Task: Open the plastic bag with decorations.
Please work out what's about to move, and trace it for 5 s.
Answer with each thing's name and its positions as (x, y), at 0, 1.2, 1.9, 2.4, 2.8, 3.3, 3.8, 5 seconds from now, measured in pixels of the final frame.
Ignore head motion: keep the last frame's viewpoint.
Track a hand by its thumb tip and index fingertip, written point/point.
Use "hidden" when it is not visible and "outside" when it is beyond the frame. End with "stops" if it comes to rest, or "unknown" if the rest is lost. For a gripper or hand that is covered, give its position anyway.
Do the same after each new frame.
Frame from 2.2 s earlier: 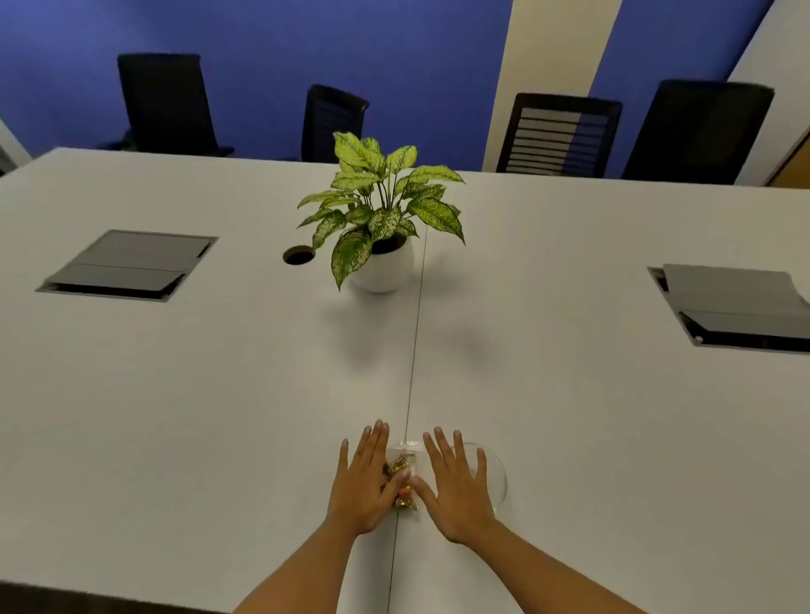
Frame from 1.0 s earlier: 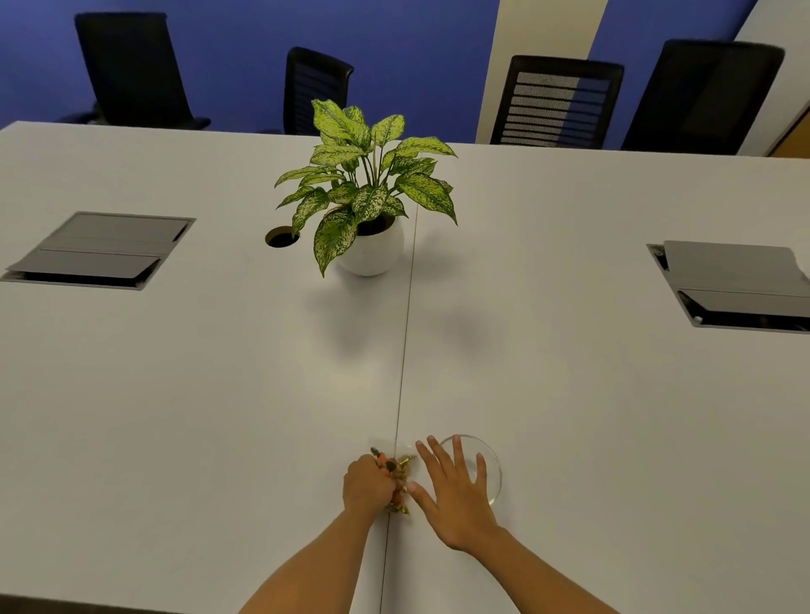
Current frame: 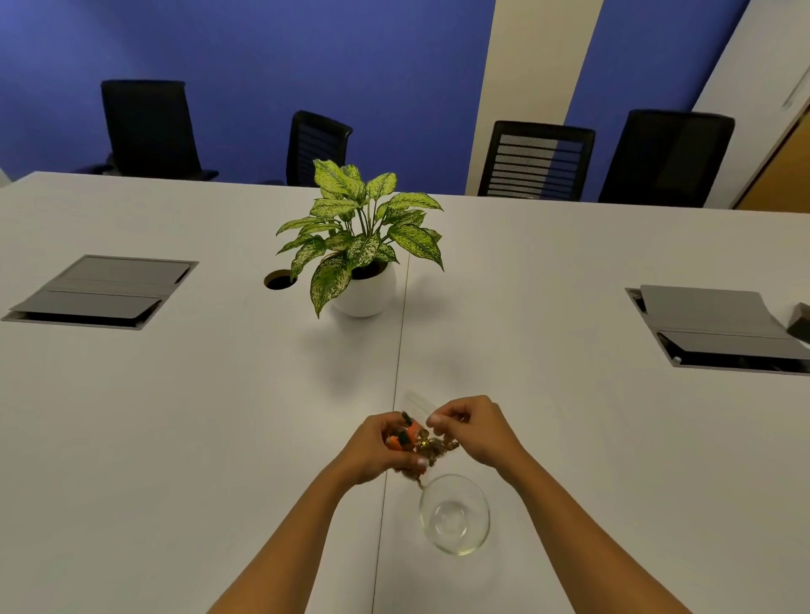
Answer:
small clear plastic bag: (420, 436) (433, 428) (431, 429) (431, 440) (440, 443) stops
gold and orange decorations: (419, 444) (436, 441) (434, 452) (429, 454) (437, 459) stops
left hand: (427, 463)/(421, 434) (426, 402)/(433, 407) (435, 409)/(445, 409) (435, 414)/(436, 413) (447, 420)/(444, 422) (438, 414)/(442, 420) (445, 420)/(447, 420) (432, 423)/(441, 427)
right hand: (431, 418)/(429, 422) (433, 417)/(431, 403) (433, 423)/(433, 403) (446, 414)/(435, 417) (447, 416)/(442, 424) (450, 415)/(442, 418) (442, 407)/(443, 412) (442, 425)/(438, 435)

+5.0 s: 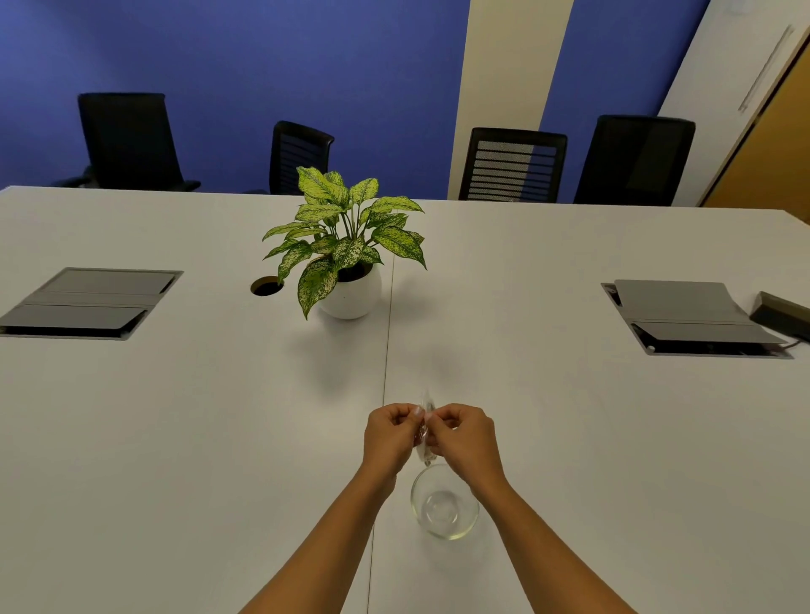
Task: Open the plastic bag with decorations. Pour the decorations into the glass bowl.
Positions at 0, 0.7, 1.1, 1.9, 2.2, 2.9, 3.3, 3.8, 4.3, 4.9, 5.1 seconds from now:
small clear plastic bag: (427, 430) (421, 425) (428, 432) (408, 430) (421, 445) (426, 478) (426, 473) (433, 468) (436, 464) (437, 461) (425, 462)
gold and orange decorations: (427, 443) (419, 427) (427, 435) (404, 440) (413, 457) (417, 480) (432, 487) (445, 506) stops
left hand: (419, 410)/(428, 414) (408, 399)/(422, 407) (406, 404)/(405, 405) (355, 406)/(421, 425) (403, 427)/(417, 436) (424, 469)/(413, 458) (422, 472)/(416, 458) (424, 462)/(419, 454) (434, 443)/(427, 458) (424, 452)/(417, 456) (409, 459)/(403, 466)
right hand: (429, 412)/(425, 422) (443, 409)/(438, 416) (457, 414)/(457, 424) (439, 397)/(429, 408) (457, 430)/(448, 436) (452, 484)/(453, 483) (453, 491)/(450, 488) (454, 487)/(450, 486) (456, 465)/(447, 478) (459, 445)/(454, 455) (444, 443)/(442, 454)

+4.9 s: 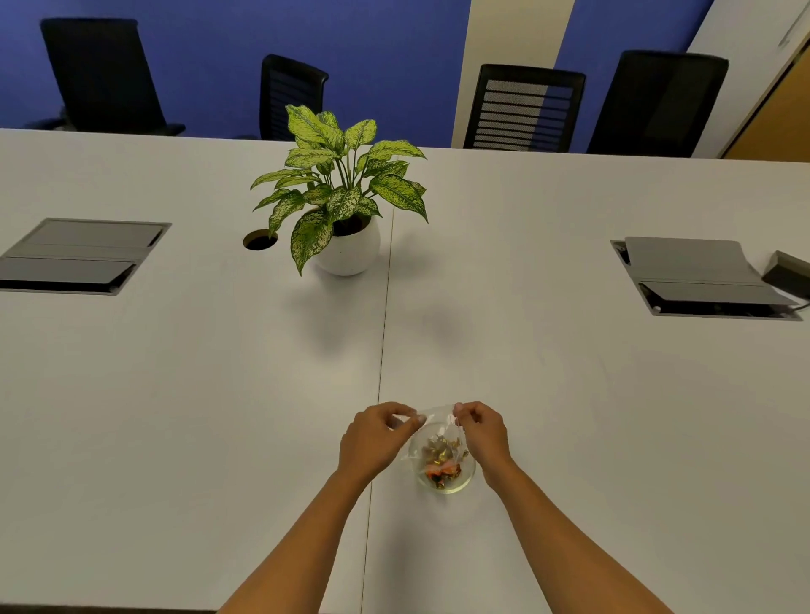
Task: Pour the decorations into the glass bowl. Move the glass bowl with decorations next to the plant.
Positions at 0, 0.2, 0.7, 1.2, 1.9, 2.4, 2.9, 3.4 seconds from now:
small clear plastic bag: (435, 420) (423, 421) (361, 471) (353, 472) (353, 472) (353, 472) (353, 472) hidden
gold and orange decorations: (443, 463) (443, 463) (443, 463) (443, 463) (443, 463) (444, 451) (457, 351) (454, 266)
clear glass bowl: (442, 458) (442, 458) (442, 458) (442, 458) (442, 458) (444, 447) (457, 344) (455, 259)
left hand: (423, 412)/(416, 415) (407, 419)/(401, 424) (335, 466)/(338, 472) (355, 494)/(330, 456) (415, 482)/(400, 425) (422, 483)/(417, 423) (440, 372)/(433, 327) (442, 283)/(441, 250)
right hand: (458, 405)/(453, 414) (443, 403)/(440, 413) (458, 452)/(454, 437) (433, 494)/(455, 435) (434, 500)/(457, 430) (443, 495)/(463, 416) (457, 382)/(485, 319) (456, 281)/(476, 230)

